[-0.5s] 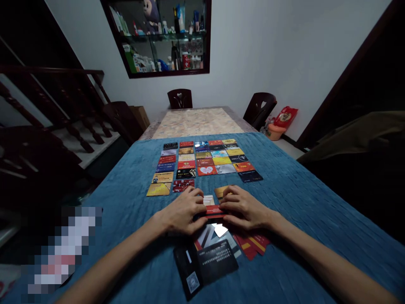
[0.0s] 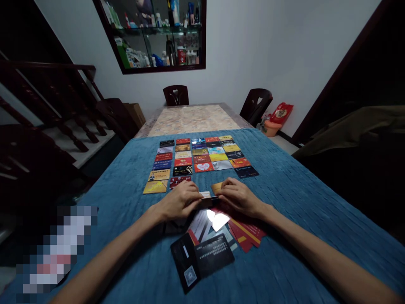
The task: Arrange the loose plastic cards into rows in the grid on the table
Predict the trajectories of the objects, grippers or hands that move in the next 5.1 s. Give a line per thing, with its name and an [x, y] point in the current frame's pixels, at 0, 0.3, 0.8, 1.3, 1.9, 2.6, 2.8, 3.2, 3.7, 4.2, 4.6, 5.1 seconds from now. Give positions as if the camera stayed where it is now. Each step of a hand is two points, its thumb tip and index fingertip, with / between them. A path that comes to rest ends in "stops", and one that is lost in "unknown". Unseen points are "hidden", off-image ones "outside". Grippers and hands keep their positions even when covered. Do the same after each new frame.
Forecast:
red plastic card: [208, 201] [207, 195] [207, 194] [204, 189] [204, 186] [202, 183] [197, 179] [179, 168] [164, 154] [162, 156] stops
left hand: [200, 200]/[204, 204] [197, 196]/[204, 197] [196, 194]/[205, 191] [191, 189]/[203, 185] [193, 186]/[202, 180] [193, 187]/[200, 172] [189, 184]/[193, 171] [171, 175]/[175, 162] [157, 160]/[161, 153] [156, 160]/[160, 156] [157, 161]/[161, 158] [159, 162]/[163, 160]
right hand: [220, 197]/[216, 198] [220, 193]/[213, 192] [220, 192]/[211, 188] [215, 192]/[208, 183] [215, 188]/[208, 180] [210, 187]/[206, 177] [204, 185]/[201, 173] [187, 176]/[184, 163] [173, 159]/[169, 151] [170, 158]/[168, 155] [170, 159]/[170, 157] [171, 159]/[171, 158]

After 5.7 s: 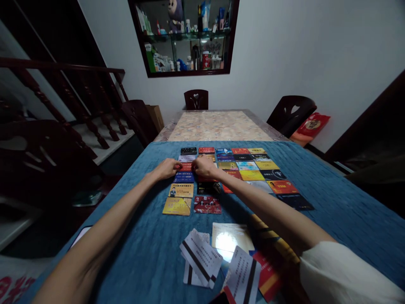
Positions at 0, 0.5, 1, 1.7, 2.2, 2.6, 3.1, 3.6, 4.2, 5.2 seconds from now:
lavender card with black stripe: [242, 275] [242, 275] [242, 275] [242, 275] [242, 275] [242, 275] [242, 275] [242, 275] [245, 271] [250, 265]
left hand: [178, 169]/[182, 168] [176, 170]/[182, 168] [179, 169]/[181, 170] [201, 192]/[202, 194] [225, 227]/[223, 229] [232, 259]/[230, 257] [229, 265]/[232, 260] [236, 267]/[235, 261] [248, 295]/[240, 261] [246, 286]/[235, 265]
right hand: [197, 170]/[193, 168] [197, 169]/[193, 169] [200, 170]/[197, 169] [222, 184]/[220, 185] [240, 218]/[236, 219] [245, 252]/[239, 251] [258, 298]/[239, 265] [256, 288]/[242, 257] [256, 276]/[244, 255] [264, 287]/[249, 258]

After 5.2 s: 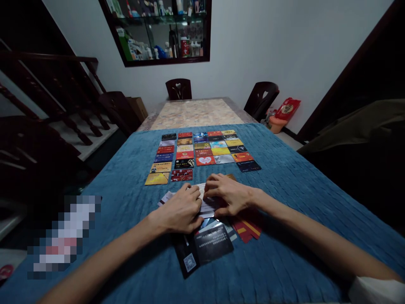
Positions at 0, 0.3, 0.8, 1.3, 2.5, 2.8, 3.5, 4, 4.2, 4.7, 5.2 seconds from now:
lavender card with black stripe: [208, 208] [208, 204] [205, 195] [202, 192] [197, 179] [194, 175] [180, 163] [168, 148] [166, 146] stops
left hand: [203, 219]/[197, 209] [201, 213]/[196, 211] [193, 199]/[200, 201] [188, 196]/[200, 191] [185, 180]/[191, 169] [184, 183]/[188, 168] [168, 171]/[173, 159] [160, 156]/[164, 148] [158, 153]/[162, 146] [158, 147]/[162, 142] [160, 147]/[163, 144]
right hand: [214, 217]/[207, 204] [214, 215]/[207, 204] [216, 194]/[210, 196] [216, 192]/[210, 193] [208, 182]/[200, 172] [202, 179]/[198, 168] [189, 168]/[183, 157] [177, 155]/[174, 146] [174, 151]/[172, 143] [172, 146]/[171, 140] [173, 146]/[172, 142]

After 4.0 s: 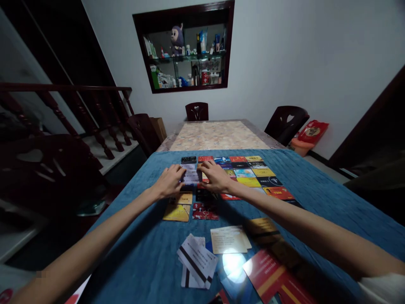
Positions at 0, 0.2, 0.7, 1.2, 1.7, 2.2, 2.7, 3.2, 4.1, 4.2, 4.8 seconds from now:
lavender card with black stripe: [191, 174] [189, 171] [186, 165] [187, 166] [187, 166] [186, 166] [187, 166] [188, 167] stops
left hand: [183, 183]/[187, 174] [180, 178]/[184, 170] [179, 170]/[183, 165] [180, 170]/[183, 166] [181, 170]/[184, 167] [181, 169]/[184, 167] [180, 169]/[184, 167] [180, 169]/[183, 166] [185, 177]/[188, 173] [185, 179]/[190, 176] [210, 208]/[215, 205]
right hand: [201, 183]/[197, 171] [197, 177]/[194, 168] [193, 170]/[192, 163] [194, 170]/[193, 165] [193, 170]/[194, 168] [194, 170]/[193, 167] [194, 170]/[193, 168] [198, 168]/[195, 167] [214, 182]/[212, 184] [218, 186]/[216, 188] [234, 212]/[233, 215]

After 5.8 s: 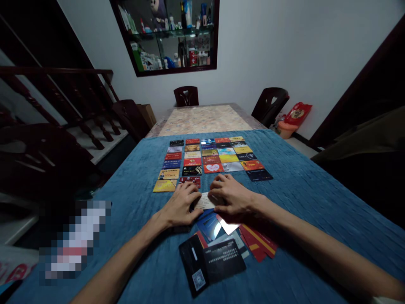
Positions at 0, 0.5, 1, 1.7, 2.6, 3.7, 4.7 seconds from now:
black card with cream back: [205, 201] [206, 201] [206, 198] [208, 194] [207, 186] [202, 191] [200, 185]
left hand: [202, 211]/[203, 201] [202, 208]/[203, 204] [201, 202]/[202, 204] [197, 191]/[199, 195] [198, 196]/[204, 195] [194, 193]/[197, 194] [189, 188]/[193, 183]
right hand: [214, 210]/[211, 200] [214, 208]/[213, 203] [212, 201]/[211, 200] [214, 192]/[212, 193] [214, 182]/[211, 182] [210, 185]/[204, 184] [212, 187]/[205, 179]

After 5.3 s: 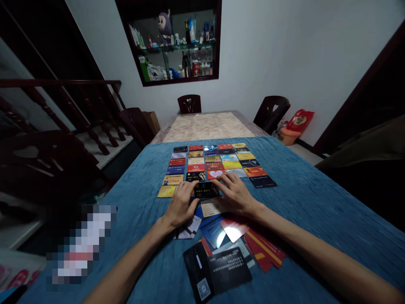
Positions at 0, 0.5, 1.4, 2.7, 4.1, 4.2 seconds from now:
black card with cream back: [206, 190] [202, 181] [197, 176] stops
left hand: [196, 198]/[200, 183] [191, 190]/[197, 176] [188, 181]/[191, 176] [187, 182]/[192, 179] [178, 215]/[185, 203] [178, 221]/[185, 205]
right hand: [215, 194]/[210, 182] [211, 189]/[206, 175] [204, 182]/[202, 175] [205, 181]/[203, 177] [186, 233]/[191, 215] [183, 240]/[190, 218]

